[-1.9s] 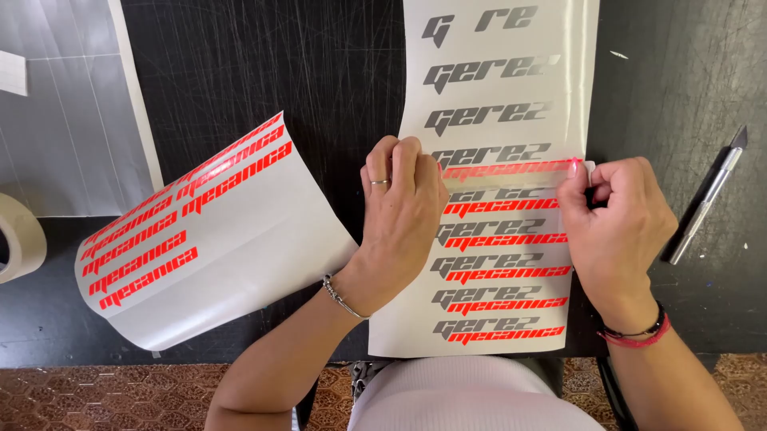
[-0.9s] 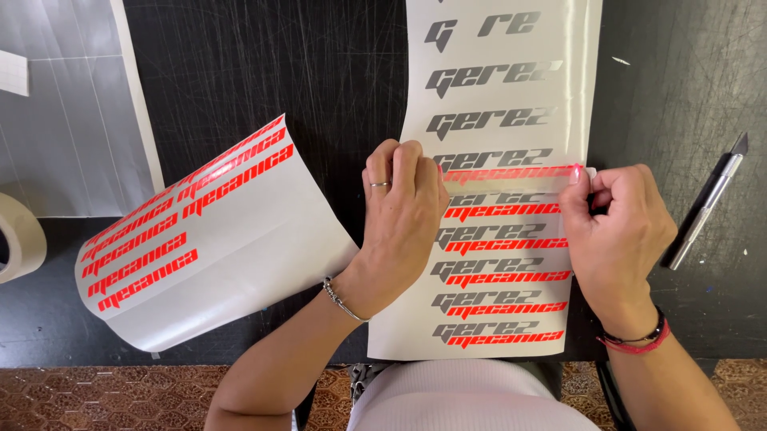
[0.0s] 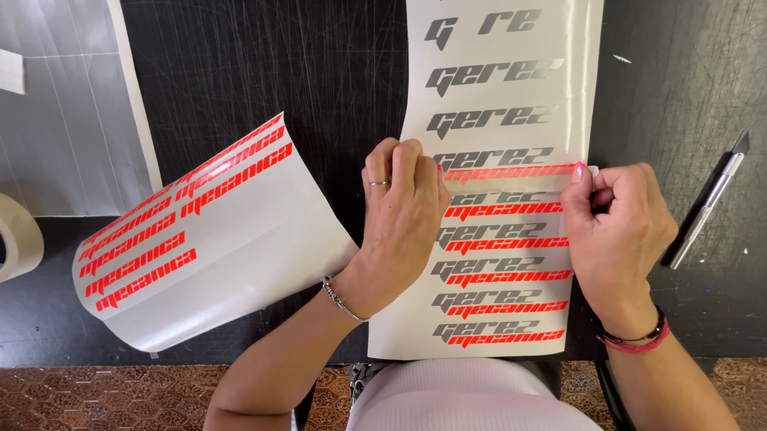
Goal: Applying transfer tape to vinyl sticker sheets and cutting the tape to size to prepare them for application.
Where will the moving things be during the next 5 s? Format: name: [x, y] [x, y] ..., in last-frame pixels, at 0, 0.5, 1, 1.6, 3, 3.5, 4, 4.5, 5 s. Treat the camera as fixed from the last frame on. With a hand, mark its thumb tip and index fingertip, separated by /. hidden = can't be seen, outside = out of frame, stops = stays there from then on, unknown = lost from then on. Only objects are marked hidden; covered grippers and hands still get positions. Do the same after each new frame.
left hand: [422, 163]/[424, 181] [424, 163]/[424, 180] [423, 164]/[425, 181] [420, 162]/[424, 180] [422, 160]/[414, 182] [416, 161]/[412, 183] [429, 162]/[416, 178] [423, 161]/[413, 184] [435, 173]/[416, 187]
right hand: [590, 172]/[600, 194] [590, 171]/[598, 194] [589, 171]/[599, 194] [590, 171]/[599, 194] [591, 173]/[600, 194] [580, 175]/[609, 182] [511, 225]/[547, 170] [530, 217]/[540, 157] [441, 220]/[442, 177]

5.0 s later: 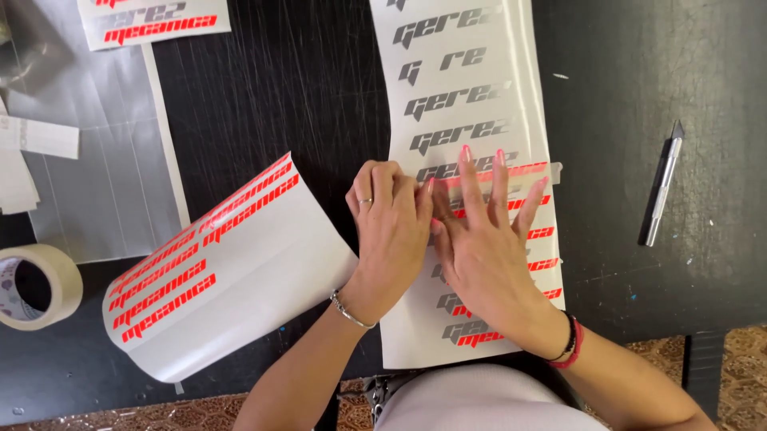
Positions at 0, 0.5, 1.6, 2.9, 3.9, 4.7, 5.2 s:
strip of translucent transfer tape: [491, 183] [489, 178] [500, 172] [508, 175] [507, 177] [506, 184] [505, 191]
left hand: [426, 182]/[412, 197] [427, 205]/[431, 198] [428, 203]/[444, 172] [446, 203]/[454, 176] [439, 205]/[458, 177] [468, 213]/[468, 176] [478, 214]/[468, 177]
right hand: [436, 221]/[433, 186] [463, 192]/[453, 191] [450, 196]/[456, 213] [471, 211]/[474, 226] [461, 197]/[466, 214] [477, 214]/[484, 230] [499, 216]/[501, 235]

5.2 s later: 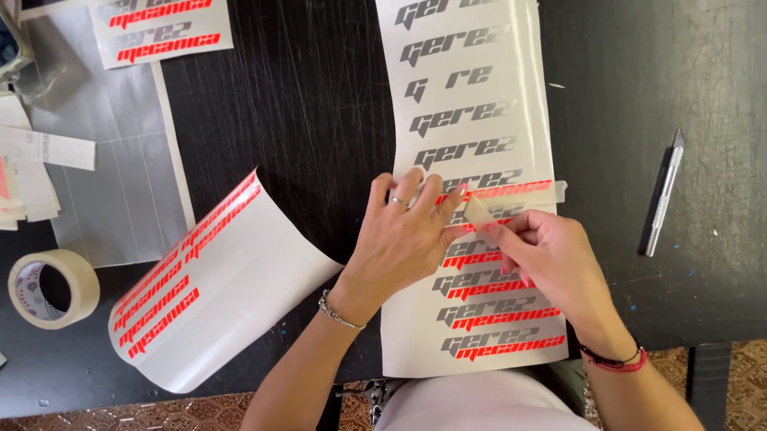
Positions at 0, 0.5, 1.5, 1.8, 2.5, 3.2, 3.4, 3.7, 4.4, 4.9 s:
strip of translucent transfer tape: [497, 202] [498, 205] [512, 200] [520, 201] [535, 202] [548, 200] [554, 201] [559, 201] [567, 203] [565, 204]
left hand: [469, 226]/[460, 188] [458, 222]/[468, 195] [482, 223]/[483, 180] [477, 220]/[483, 180] [478, 216]/[479, 184] [493, 222]/[496, 178] [492, 217]/[495, 189] [511, 223]/[516, 178] [509, 219]/[530, 176] [510, 213]/[524, 178]
right hand: [491, 227]/[494, 246] [497, 217]/[516, 235] [532, 209]/[550, 228] [544, 207]/[567, 228] [565, 207]/[584, 229] [585, 205]/[606, 227] [590, 204]/[612, 227] [591, 204]/[613, 229] [609, 208]/[627, 230] [605, 210]/[625, 231]

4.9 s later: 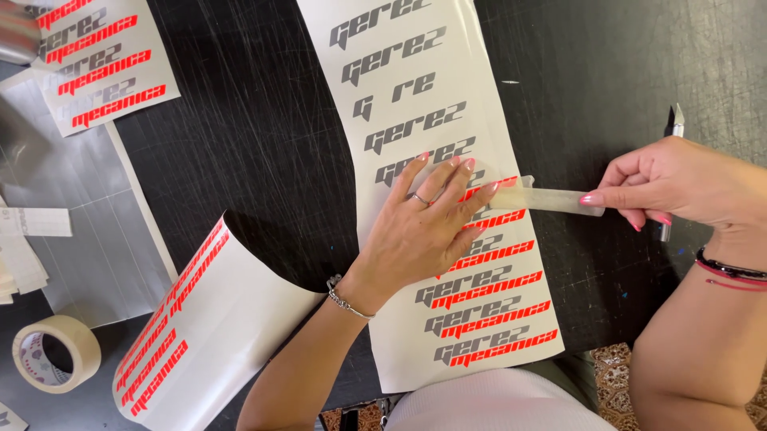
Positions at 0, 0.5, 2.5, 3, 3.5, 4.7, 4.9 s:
strip of translucent transfer tape: [544, 200] [562, 196] hidden hidden [429, 424] [408, 383] [396, 365]
right hand: [585, 202]/[609, 220] [606, 195]/[630, 215] unknown

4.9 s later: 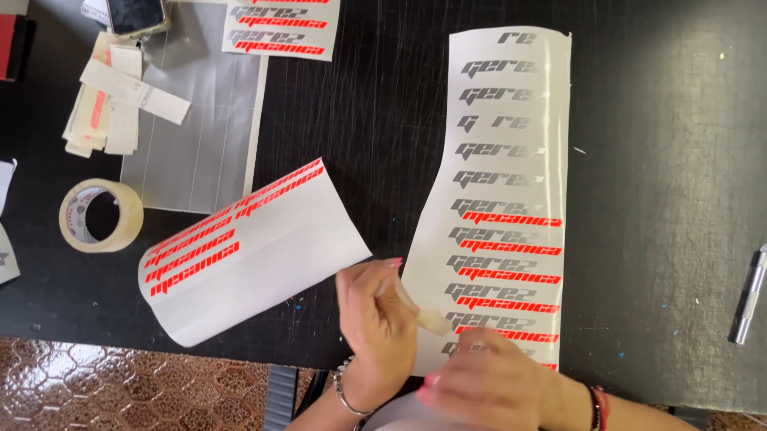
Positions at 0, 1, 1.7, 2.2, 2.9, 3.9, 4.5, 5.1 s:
strip of translucent transfer tape: [424, 315] [407, 305] [425, 307] [404, 309] [298, 219] [352, 157] [356, 155] [359, 153]
curled white sheet with red mecanica lettering: [249, 255] [249, 255] [249, 255] [249, 255] [291, 217] [328, 198] stops
left hand: [371, 279]/[392, 263] [369, 266]/[377, 257] [388, 301]/[366, 293] [369, 307]/[362, 295] [274, 249]/[261, 236] [310, 180]/[307, 165] [310, 181]/[312, 168] [312, 181]/[317, 174]
right hand: [464, 408]/[426, 397] [420, 345]/[421, 330] [468, 287]/[460, 264] [450, 304]/[433, 303] [330, 200]/[327, 198] [392, 129]/[400, 114] [390, 121]/[401, 112] [393, 121]/[402, 113]

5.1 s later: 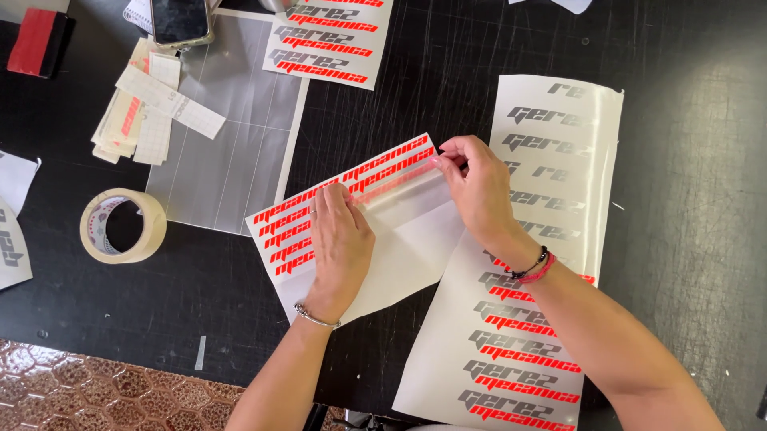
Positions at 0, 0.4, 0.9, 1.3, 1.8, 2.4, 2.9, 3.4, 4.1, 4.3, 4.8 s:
strip of translucent transfer tape: [397, 186] [399, 185] [397, 182] [406, 178] [390, 187] [400, 178] [391, 188] [393, 188] [379, 206] [380, 202] [386, 193]
left hand: [345, 209]/[351, 204] [346, 207]/[352, 203] [350, 204]/[353, 200] [351, 203]/[351, 199] [341, 204]/[340, 190] [332, 203]/[332, 183] [329, 206]/[330, 185] [345, 212]/[341, 212] stops
right hand: [434, 156]/[444, 150] [443, 162]/[442, 157] [406, 203]/[429, 170] [372, 233]/[374, 196] [405, 210]/[404, 181] [356, 231]/[349, 201] [400, 214]/[386, 188] [447, 174]/[444, 163] [360, 207]/[375, 214] [369, 202]/[385, 208] [406, 181]/[419, 191]

